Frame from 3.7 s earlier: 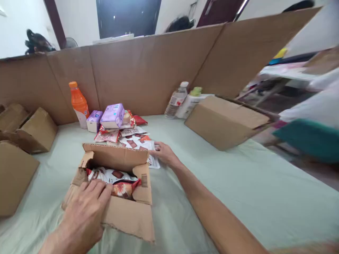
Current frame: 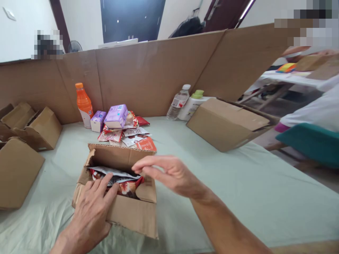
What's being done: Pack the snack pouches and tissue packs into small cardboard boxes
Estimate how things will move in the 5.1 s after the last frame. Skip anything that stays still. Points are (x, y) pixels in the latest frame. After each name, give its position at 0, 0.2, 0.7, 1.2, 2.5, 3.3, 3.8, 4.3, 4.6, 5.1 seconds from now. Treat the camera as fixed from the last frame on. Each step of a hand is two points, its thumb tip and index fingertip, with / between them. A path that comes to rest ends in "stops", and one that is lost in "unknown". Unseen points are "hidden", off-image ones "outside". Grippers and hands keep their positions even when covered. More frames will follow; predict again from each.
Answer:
left hand: (98, 216)/(118, 187) (97, 215)/(117, 185) (95, 208)/(116, 184) (95, 211)/(116, 186) (98, 212)/(117, 185) (97, 212)/(118, 186) (97, 215)/(117, 187) (100, 213)/(118, 185) (101, 211)/(118, 185) (100, 214)/(118, 186)
right hand: (141, 167)/(132, 169) (170, 139)/(163, 141) (153, 148)/(153, 144) (150, 144)/(150, 144) (156, 149)/(156, 147) (152, 146)/(150, 138) (151, 149)/(149, 140) (150, 147)/(147, 140) (151, 146)/(148, 141) (145, 152)/(142, 147)

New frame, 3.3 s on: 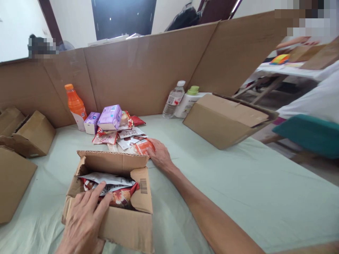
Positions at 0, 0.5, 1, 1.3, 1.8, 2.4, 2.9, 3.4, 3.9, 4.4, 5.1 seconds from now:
orange and beige snack pouch: (142, 147) (143, 148) (141, 147) (141, 148) (140, 147) (145, 148) (152, 150) stops
white Super Meal snack pouch: (131, 136) (131, 136) (131, 136) (131, 136) (131, 136) (131, 136) (131, 136) (131, 137) (131, 137) (131, 138) (134, 143)
left hand: (90, 226)/(111, 195) (90, 229)/(111, 197) (93, 226)/(111, 194) (93, 224)/(111, 195) (93, 227)/(112, 196) (92, 228)/(112, 196) (93, 227)/(111, 196) (97, 225)/(111, 194) stops
right hand: (148, 148)/(146, 139) (148, 151)/(145, 141) (146, 149)/(143, 141) (148, 148)/(144, 143) (141, 154)/(138, 149) (135, 161)/(128, 154) (135, 148)/(132, 145) (130, 143)/(128, 138) (131, 143)/(127, 139) (133, 145)/(130, 139) (141, 156)/(135, 151)

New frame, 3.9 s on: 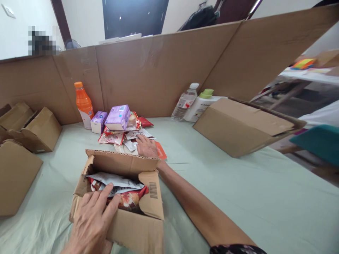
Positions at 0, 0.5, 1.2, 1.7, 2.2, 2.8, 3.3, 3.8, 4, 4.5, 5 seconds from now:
white Super Meal snack pouch: (138, 138) (138, 139) (142, 144) (141, 143) (140, 142) (141, 143) (140, 142) stops
left hand: (100, 227)/(118, 196) (101, 225)/(119, 196) (102, 226)/(120, 196) (102, 224)/(120, 195) (101, 224)/(120, 196) stops
right hand: (137, 144)/(134, 140) (139, 146)/(136, 140) (148, 158)/(142, 152) (142, 155)/(137, 151) (142, 153)/(138, 153) (145, 156)/(140, 153) (142, 153)/(139, 153) unknown

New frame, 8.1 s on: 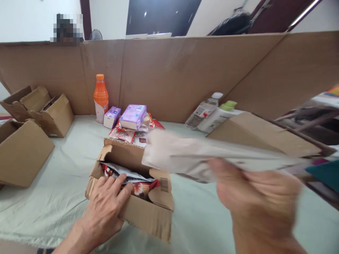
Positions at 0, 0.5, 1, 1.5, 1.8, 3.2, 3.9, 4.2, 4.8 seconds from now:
plain pale white pouch: (212, 157) (137, 158) (141, 159) (132, 159) (128, 159) hidden (128, 168) stops
left hand: (115, 207)/(132, 186) (116, 208)/(133, 186) (116, 208)/(133, 185) (115, 208)/(134, 185) (116, 210)/(133, 185) (117, 207)/(132, 187) (116, 208)/(132, 187) (95, 204)/(115, 179) (96, 194)/(110, 173)
right hand: (195, 163)/(192, 158) (145, 155)/(143, 165) (152, 157)/(143, 160) (141, 154)/(134, 158) (139, 159)/(129, 159) (126, 169)/(125, 173) (152, 173)/(142, 169) (156, 178)/(147, 174) (162, 165)/(157, 153)

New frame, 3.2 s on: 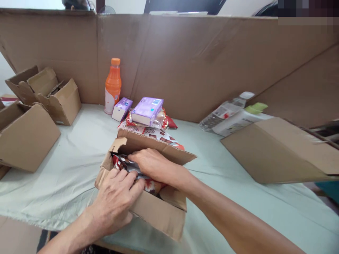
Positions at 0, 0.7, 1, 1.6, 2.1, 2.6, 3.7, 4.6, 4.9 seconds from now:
left hand: (124, 202)/(141, 184) (123, 202)/(142, 183) (103, 197)/(125, 174) (104, 187)/(119, 167) (104, 185)/(121, 164) (105, 183)/(121, 156) (101, 186)/(119, 164) (105, 185)/(119, 163) (107, 183)/(120, 163)
right hand: (135, 164)/(133, 168) (169, 172)/(157, 167) (172, 177)/(160, 172) (179, 164)/(176, 151) (178, 165)/(180, 153) (180, 169)/(165, 165) (174, 169)/(163, 171) (179, 174)/(166, 172) (179, 173)/(166, 171)

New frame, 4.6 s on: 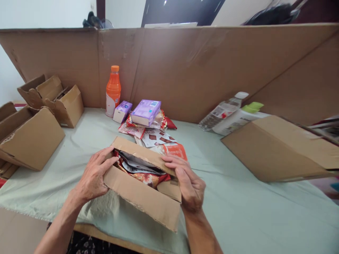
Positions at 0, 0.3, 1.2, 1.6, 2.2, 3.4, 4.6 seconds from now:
small cardboard box with barcode: (144, 180) (145, 180) (142, 177) (141, 170) (141, 169) (207, 212) outside
left hand: (107, 180)/(120, 160) (109, 179)/(121, 160) (108, 176)/(120, 148) (114, 152)/(113, 138) (114, 153)/(114, 143) (174, 187)/(172, 167) (294, 201)/(309, 170)
right hand: (176, 168)/(164, 167) (176, 168)/(164, 167) (176, 203)/(168, 172) (171, 183)/(166, 170) (170, 177)/(170, 160) (281, 232)/(252, 205) outside

